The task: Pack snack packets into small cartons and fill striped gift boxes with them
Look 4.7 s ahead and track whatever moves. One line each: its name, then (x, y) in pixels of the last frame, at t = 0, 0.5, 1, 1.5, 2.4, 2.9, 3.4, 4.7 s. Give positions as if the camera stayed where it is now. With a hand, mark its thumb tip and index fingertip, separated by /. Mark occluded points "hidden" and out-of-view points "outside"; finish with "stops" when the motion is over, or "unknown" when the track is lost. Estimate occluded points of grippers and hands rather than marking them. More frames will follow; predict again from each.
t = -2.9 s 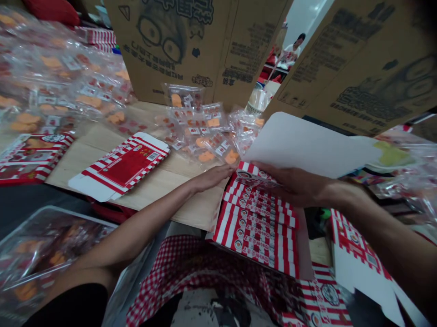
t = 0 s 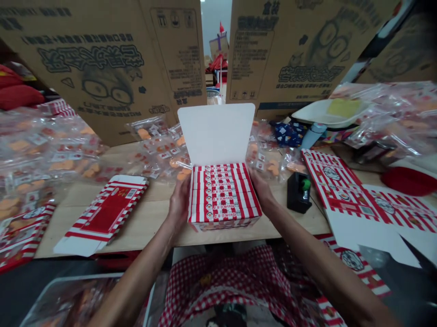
right hand: (256, 167)/(242, 163) (250, 167)/(240, 163) (246, 174)/(241, 164) (244, 176)/(241, 167) (242, 231)/(234, 199) (244, 217)/(230, 201) (251, 218)/(231, 203) (261, 212)/(241, 203)

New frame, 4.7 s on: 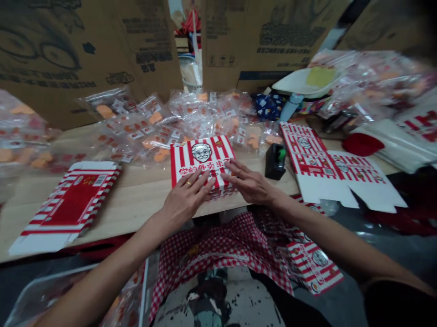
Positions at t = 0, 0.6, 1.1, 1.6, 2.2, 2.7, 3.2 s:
left hand: (199, 197)/(211, 182) (205, 184)/(218, 172) (206, 185)/(220, 171) (212, 187)/(214, 181) (210, 186)/(212, 185) (211, 185)/(215, 181) (211, 185)/(212, 174)
right hand: (237, 184)/(217, 178) (275, 164)/(274, 163) (275, 169)/(276, 171) (273, 176)/(275, 180) (215, 180)/(218, 165) (216, 184)/(221, 164) (233, 199)/(240, 174)

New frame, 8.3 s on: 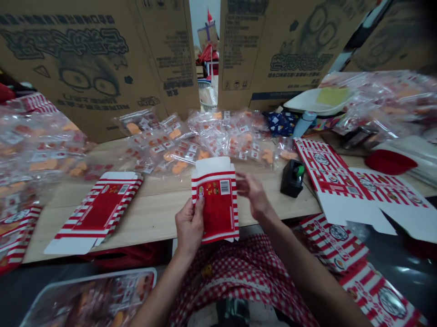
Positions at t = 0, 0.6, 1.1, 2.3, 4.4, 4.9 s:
small red carton with striped edges: (216, 203) (224, 204) (213, 219) (221, 251) (226, 180) (243, 191)
left hand: (204, 199)/(207, 205) (212, 204)/(212, 203) (195, 197)/(184, 184) (209, 212)/(206, 206) (217, 171)/(216, 164) (233, 189)/(233, 189)
right hand: (246, 170)/(236, 174) (238, 167)/(234, 182) (226, 191)/(222, 178) (227, 209)/(230, 208) (294, 180)/(293, 182) (308, 184)/(306, 187)

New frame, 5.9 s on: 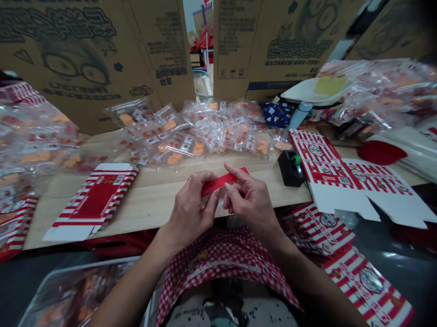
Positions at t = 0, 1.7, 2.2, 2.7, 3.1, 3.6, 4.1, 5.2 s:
small red carton with striped edges: (224, 186) (203, 194) (205, 190) (174, 170) (187, 193) (191, 193) (184, 197) (205, 213)
clear snack packet: hidden (264, 141) (261, 140) (257, 139) (265, 135) (244, 142) (226, 162) (219, 130)
left hand: (216, 193)/(216, 180) (185, 217)/(200, 206) (180, 216)/(191, 205) (149, 178)/(147, 175) (168, 190)/(168, 193) (216, 180)/(207, 169) (220, 176)/(219, 164) (192, 168)/(196, 173)
right hand: (225, 185)/(221, 163) (257, 161)/(255, 143) unknown

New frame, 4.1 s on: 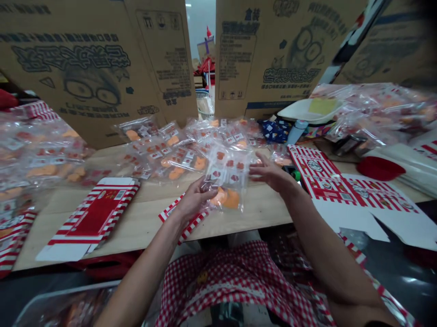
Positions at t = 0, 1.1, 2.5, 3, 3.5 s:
small red carton with striped edges: (186, 214) (207, 232) (209, 280) (202, 285) (195, 281)
clear snack packet: (227, 178) (221, 149) (225, 176) (215, 184) hidden
left hand: (222, 193)/(221, 180) (195, 184)/(198, 188) (198, 208)/(204, 212) (196, 221)/(196, 216) (187, 208)/(191, 203)
right hand: (247, 170)/(245, 157) (235, 154)/(236, 148) (238, 172)/(225, 163) (232, 178)/(219, 168) unknown

